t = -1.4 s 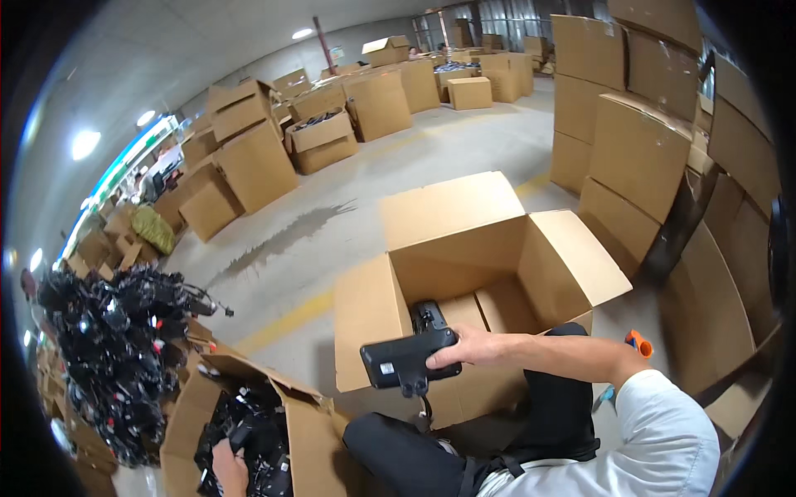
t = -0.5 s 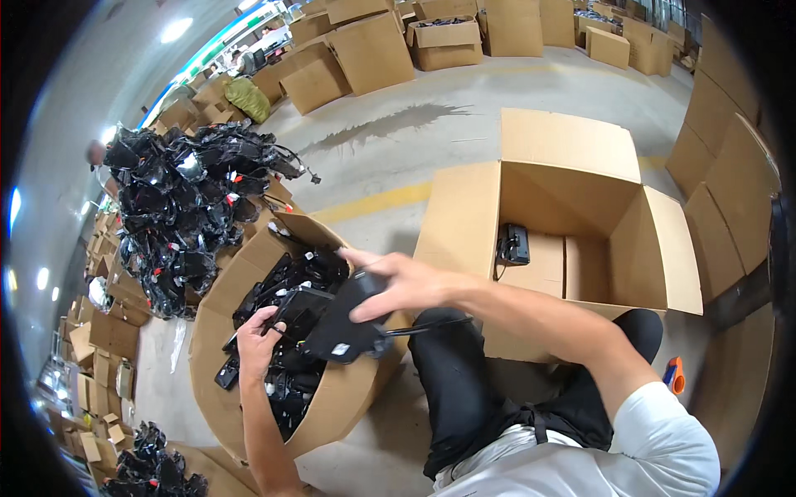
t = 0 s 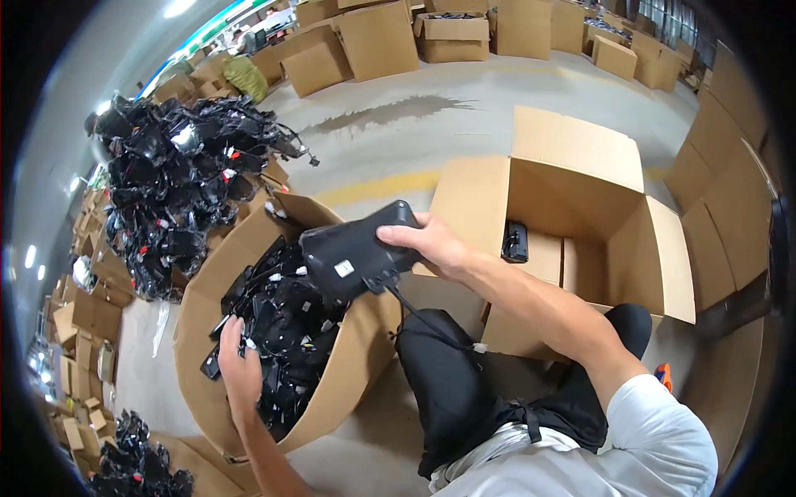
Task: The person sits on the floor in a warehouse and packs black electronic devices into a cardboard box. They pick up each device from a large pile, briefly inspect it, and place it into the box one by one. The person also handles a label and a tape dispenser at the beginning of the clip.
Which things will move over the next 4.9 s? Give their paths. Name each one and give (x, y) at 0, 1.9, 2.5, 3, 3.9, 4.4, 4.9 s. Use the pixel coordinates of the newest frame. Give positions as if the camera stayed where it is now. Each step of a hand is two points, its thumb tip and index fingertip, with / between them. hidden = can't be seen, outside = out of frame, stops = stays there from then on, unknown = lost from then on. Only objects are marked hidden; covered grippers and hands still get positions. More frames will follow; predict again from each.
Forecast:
black display unit with cable: (358, 251) (507, 324) (511, 324) (556, 249) (532, 249) (540, 247) (540, 247)
left hand: (252, 344)/(245, 320) (552, 283)/(532, 299) (553, 284)/(535, 299) (541, 194)/(541, 202) (533, 256)/(524, 241) (411, 236)/(400, 224) (324, 241)/(322, 249)
right hand: (384, 238)/(380, 238) (484, 343)/(480, 326) (488, 340)/(484, 326) (560, 255)/(553, 245) (544, 246)/(540, 257) (558, 263)/(559, 252) (484, 258)/(467, 208)

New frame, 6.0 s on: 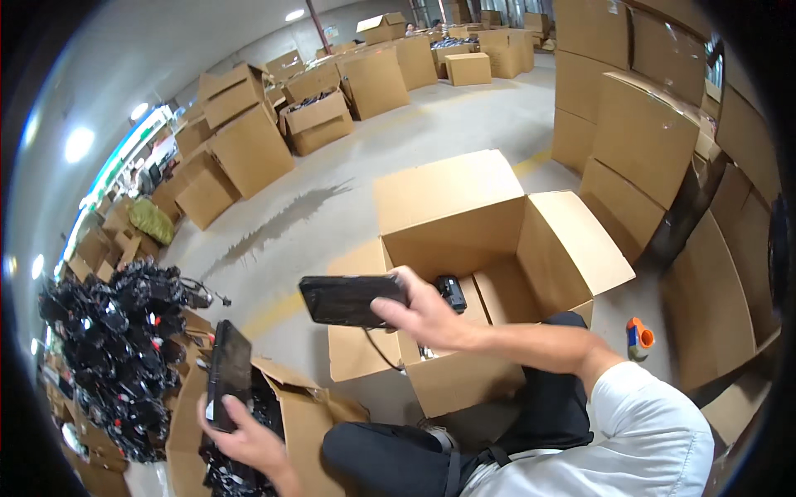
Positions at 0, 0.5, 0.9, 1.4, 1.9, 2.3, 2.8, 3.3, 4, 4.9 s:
black display unit with cable: (353, 301) (346, 303) (395, 277) (450, 288) (469, 292) stops
black display unit with cable: (229, 375) (377, 315) (418, 300) (416, 234) (474, 294) stops
black display unit with cable: hidden hidden hidden hidden hidden hidden (297, 472) (245, 433) (374, 321) (316, 348)
black display unit with cable: hidden hidden hidden hidden hidden hidden hidden hidden (245, 448) (338, 336)
left hand: (219, 403)/(202, 401) (355, 344)/(344, 329) (356, 320)/(382, 299) (444, 280)/(445, 275) (367, 276)/(381, 280) (365, 288)/(369, 287) (305, 485)/(294, 481) (218, 438)/(229, 421) (271, 468)/(239, 459) (370, 357)/(340, 340)
right hand: (372, 311)/(375, 295) (417, 365)/(405, 326) (431, 271)/(430, 240) (435, 218)/(431, 225) (475, 290)/(472, 298) (472, 302)/(481, 305) (483, 278)/(486, 278) (286, 421)/(237, 407) (380, 325)/(381, 325) (392, 381)/(379, 336)

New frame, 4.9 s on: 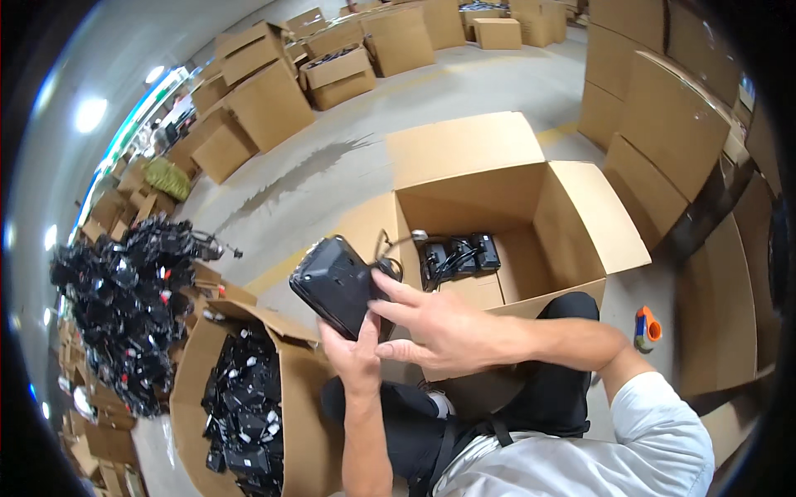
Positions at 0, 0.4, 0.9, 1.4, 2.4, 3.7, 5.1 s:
black display unit with cable: (316, 296) (431, 258) (494, 237) (530, 249) hidden hidden (509, 257)
black display unit with cable: (341, 285) (428, 244) (498, 232) (535, 246) hidden hidden (514, 257)
black display unit with cable: hidden hidden hidden hidden (220, 434) (340, 363) (496, 182)
left hand: (370, 310)/(343, 290) (381, 260)/(397, 221) (416, 197)/(426, 205) (211, 358)/(216, 355) (203, 438)/(206, 438) (300, 360)/(310, 340) (413, 181)/(436, 180)
right hand: (388, 338)/(380, 289) (452, 235)/(440, 206) (511, 220)/(511, 230) (535, 250)/(531, 258) (287, 408)/(256, 388) (382, 360)/(332, 343) (506, 192)/(505, 193)

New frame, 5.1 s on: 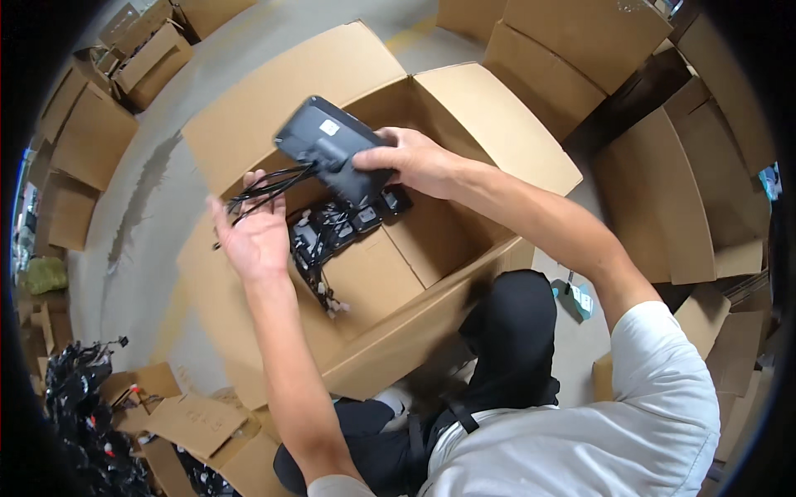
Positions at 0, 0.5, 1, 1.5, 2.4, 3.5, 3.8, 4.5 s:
black display unit with cable: (335, 150) (409, 165) (405, 173) (409, 179) (400, 178) stops
black display unit with cable: hidden hidden hidden hidden hidden outside outside (208, 434)
left hand: (219, 199)/(250, 178) (380, 199)/(365, 192) (364, 205)/(363, 202) (389, 208)/(387, 197) (218, 490)/(205, 485) outside (235, 496)/outside outside
right hand: (357, 160)/(356, 152) (409, 177)/(433, 169) (411, 176)/(417, 179) (425, 176)/(422, 182) (392, 232)/(401, 228) outside outside/(194, 469) (251, 437)/(213, 380)

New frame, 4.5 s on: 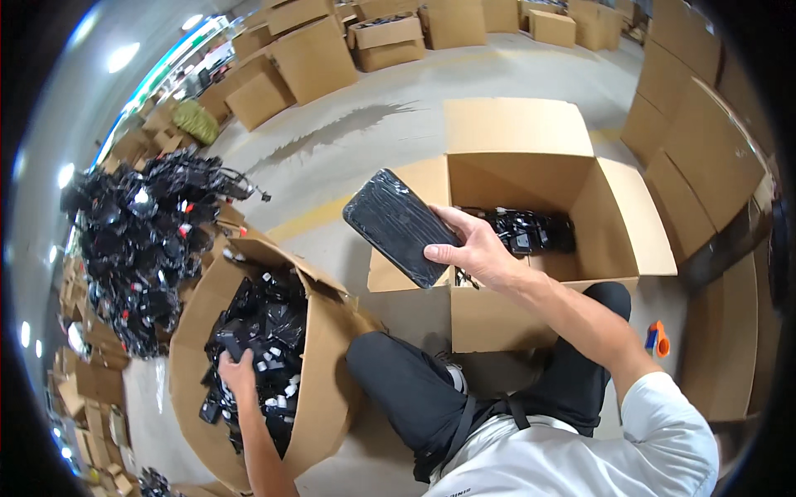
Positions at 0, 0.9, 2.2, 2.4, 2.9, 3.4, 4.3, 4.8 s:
black display unit with cable: (400, 227) (477, 171) (546, 257) (560, 280) (563, 287) (571, 268) stops
black display unit with cable: (236, 340) (457, 203) (551, 257) (565, 279) (567, 286) (576, 267) stops
black display unit with cable: hidden hidden hidden hidden hidden hidden (299, 244) (486, 204)
left hand: (255, 349)/(246, 344) (427, 214)/(411, 184) (543, 252)/(541, 251) (563, 271)/(560, 273) (560, 286)/(547, 289) (346, 196)/(347, 194) (253, 239)/(255, 225) (314, 331)/(299, 328)
right hand: (432, 251)/(429, 211) (488, 225)/(473, 189) (581, 217)/(582, 216) (583, 217)/(582, 212) (579, 215)/(577, 202) (601, 235)/(600, 227) (338, 243)/(333, 231) (518, 206)/(509, 194)

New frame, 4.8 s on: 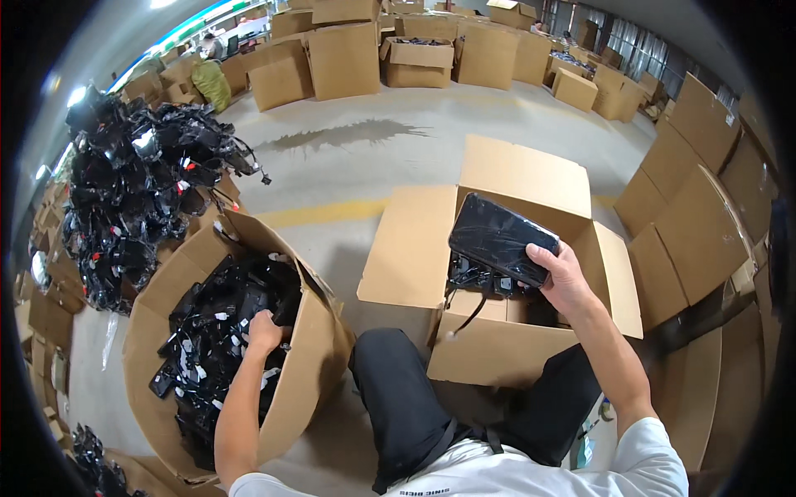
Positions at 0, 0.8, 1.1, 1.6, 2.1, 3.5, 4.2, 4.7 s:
black display unit with cable: (504, 240) (412, 230) (538, 281) (534, 202) (498, 328) (502, 307) hidden hidden
black display unit with cable: hidden (435, 239) (562, 298) (549, 210) (501, 332) (509, 307) hidden hidden
black display unit with cable: hidden hidden hidden hidden hidden hidden (458, 253) (505, 287)
left hand: (289, 329)/(272, 322) (445, 287)/(428, 265) (543, 326)/(529, 296) (548, 225)/(539, 217) (505, 333)/(503, 332) (221, 303)/(214, 305) (266, 265)/(258, 273) (265, 268)/(261, 258)
right hand: (531, 248)/(521, 236) (492, 339)/(506, 292) (590, 261)/(584, 237) (575, 265)/(553, 243) (545, 297)/(545, 299) (523, 286)/(517, 273) (479, 262)/(468, 246) (524, 295)/(522, 273)

